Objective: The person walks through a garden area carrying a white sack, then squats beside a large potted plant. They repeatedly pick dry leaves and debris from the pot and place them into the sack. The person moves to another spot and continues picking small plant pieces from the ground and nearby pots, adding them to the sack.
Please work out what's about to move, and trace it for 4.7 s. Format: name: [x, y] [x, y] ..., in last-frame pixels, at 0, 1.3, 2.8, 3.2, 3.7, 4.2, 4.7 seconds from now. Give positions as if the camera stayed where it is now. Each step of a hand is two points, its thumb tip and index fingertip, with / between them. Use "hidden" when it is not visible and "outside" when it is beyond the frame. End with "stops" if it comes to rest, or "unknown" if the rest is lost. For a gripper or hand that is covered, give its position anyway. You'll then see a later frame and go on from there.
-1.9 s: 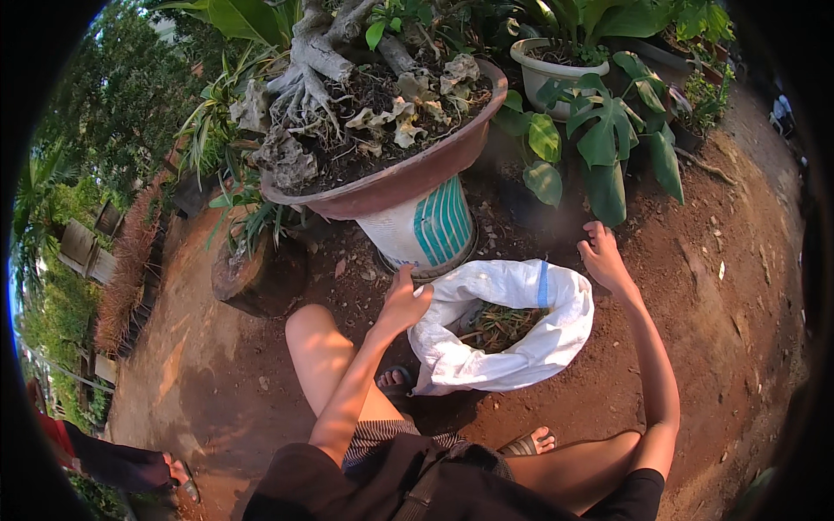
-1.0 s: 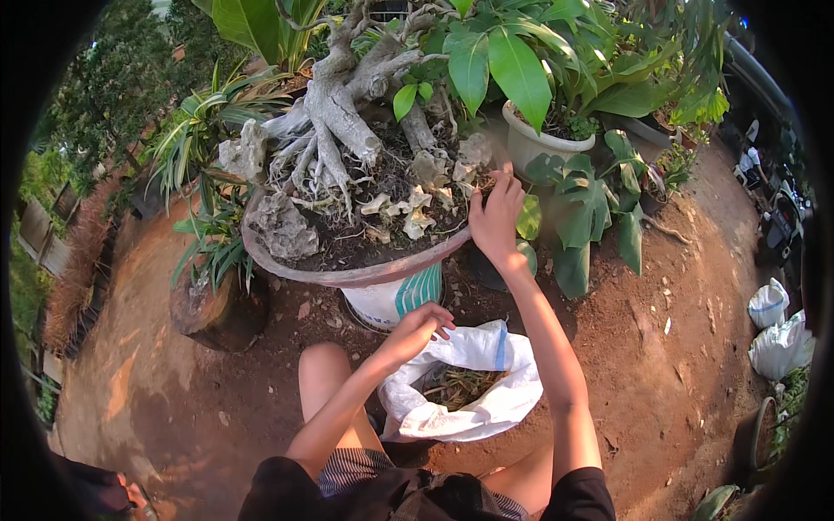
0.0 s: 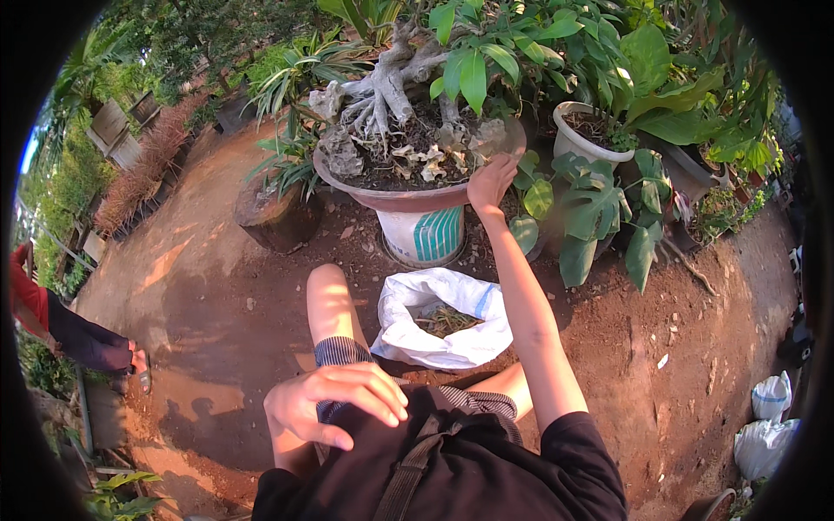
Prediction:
left hand: [358, 434]/[392, 422] [190, 432]/[218, 446] [371, 280]/[373, 262] [419, 288]/[414, 283] [417, 287]/[411, 284] [411, 277]/[409, 277] [409, 277]/[404, 273]
right hand: [484, 167]/[497, 156] [495, 167]/[505, 158] [456, 180]/[458, 174] [446, 184]/[449, 180] [453, 184]/[455, 185] [458, 252]/[458, 248] [443, 244]/[445, 237]

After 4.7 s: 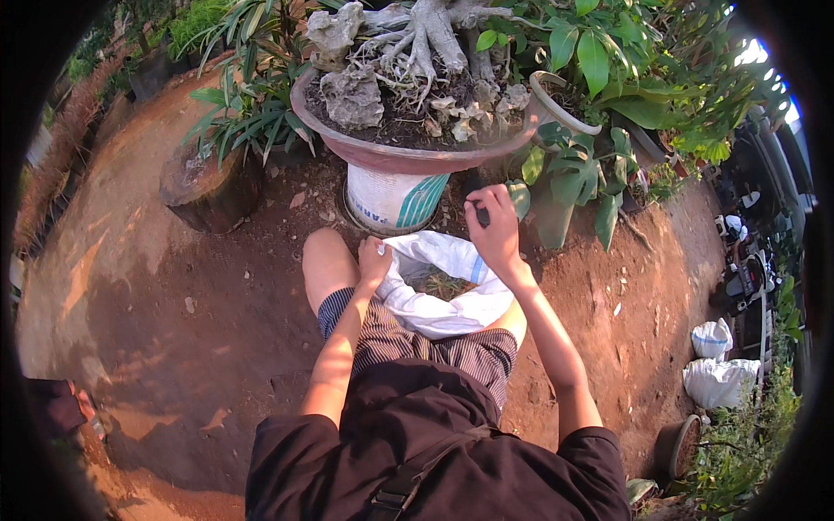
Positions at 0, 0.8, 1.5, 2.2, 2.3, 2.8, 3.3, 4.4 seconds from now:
left hand: [387, 247]/[379, 244] [375, 246]/[369, 246] [383, 255]/[359, 238] [395, 268]/[382, 258] [392, 269]/[390, 263] [389, 263]/[386, 258] stops
right hand: [468, 213]/[472, 205] [458, 147]/[460, 147] [449, 255]/[455, 253] [446, 283]/[448, 280] [447, 278]/[448, 276] [498, 163]/[498, 159] [511, 135]/[511, 126] [527, 163]/[527, 162]

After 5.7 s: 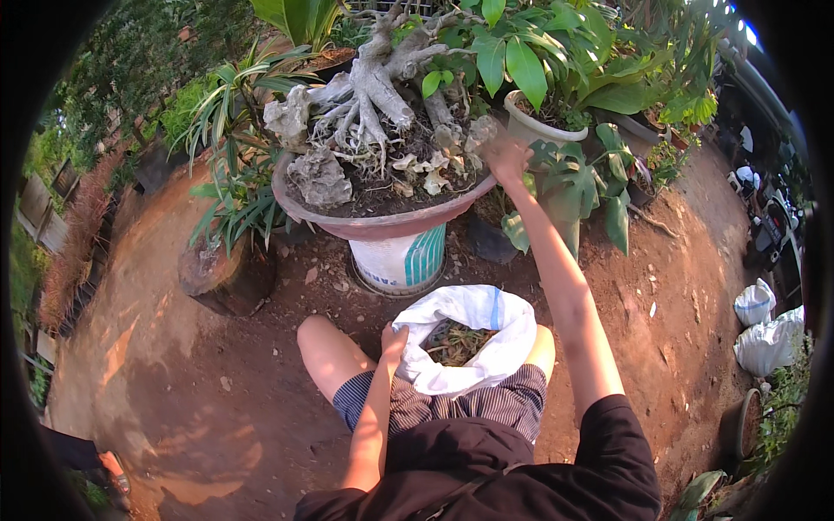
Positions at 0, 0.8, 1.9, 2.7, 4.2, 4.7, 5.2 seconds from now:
left hand: [407, 327]/[399, 321] [406, 325]/[399, 319] [403, 320]/[400, 313] [347, 280]/[343, 276] [303, 201]/[290, 214] stops
right hand: [490, 153]/[488, 150] [490, 153]/[485, 149] [479, 144]/[486, 147] [456, 322]/[457, 318] [488, 189]/[490, 186] [463, 342]/[462, 335] [520, 319]/[531, 311]

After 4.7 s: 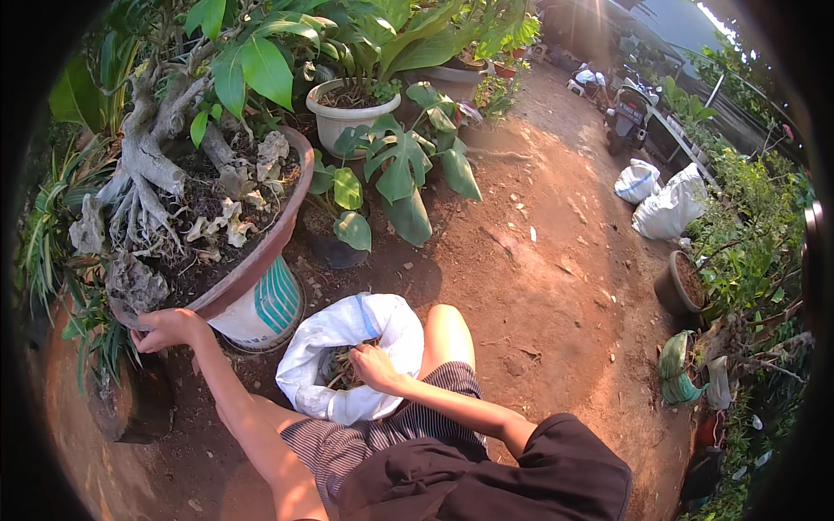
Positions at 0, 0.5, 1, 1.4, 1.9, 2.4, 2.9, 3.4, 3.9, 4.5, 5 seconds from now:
white woven sack with blue stripe: [348, 358] [355, 361] [353, 356] [368, 351] [373, 353] [365, 362] stops
right hand: [357, 362]/[352, 356] [400, 312]/[407, 298] [406, 292]/[395, 289] [407, 280]/[414, 263] [363, 323]/[362, 317] [329, 294]/[336, 291] [259, 231]/[260, 214] [268, 215]/[270, 210] [262, 230]/[264, 224] [334, 313]/[340, 316] [269, 266]/[272, 260]

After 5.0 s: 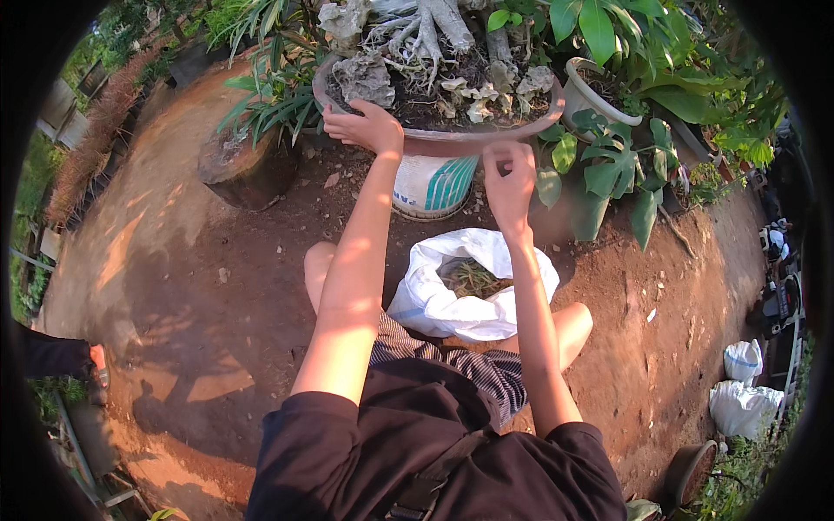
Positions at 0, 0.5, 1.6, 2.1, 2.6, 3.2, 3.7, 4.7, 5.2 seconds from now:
white woven sack with blue stripe: [473, 284] [473, 284] [473, 286] [460, 274] [441, 274] stops
left hand: [353, 101]/[330, 106] [354, 102]/[331, 106] [429, 277]/[399, 262] [400, 245]/[393, 231] [356, 186]/[349, 183] [344, 109]/[337, 119] [347, 108]/[335, 117] stops
right hand: [486, 154]/[492, 151] [462, 131]/[468, 122] [460, 141]/[470, 136] [459, 141]/[470, 136] [459, 142]/[470, 135] [485, 54]/[480, 45] [475, 53]/[470, 52] [527, 122]/[521, 118] [448, 276]/[449, 275]

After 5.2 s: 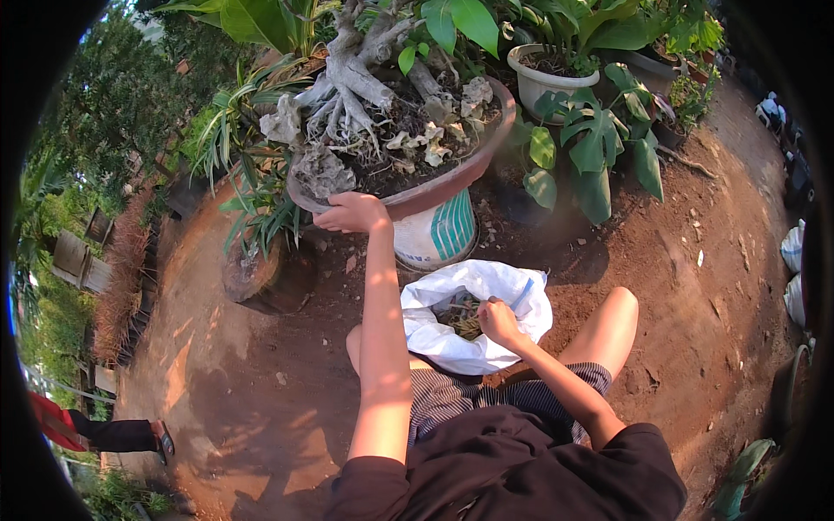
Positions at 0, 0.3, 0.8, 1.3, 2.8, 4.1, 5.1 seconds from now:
white woven sack with blue stripe: [472, 317] [472, 317] [472, 317] [472, 317] [472, 317] [478, 314] [605, 298]
left hand: [328, 200]/[321, 211] [328, 200]/[322, 210] [330, 199]/[321, 211] [332, 196]/[320, 209] [329, 199]/[321, 212] [327, 198]/[320, 213] [311, 206]/[307, 223]
right hand: [483, 314]/[484, 313] [482, 310]/[482, 307] [485, 198]/[484, 195] [453, 161]/[452, 157] [472, 312]/[474, 310] [548, 303]/[547, 298] [653, 268]/[650, 267]

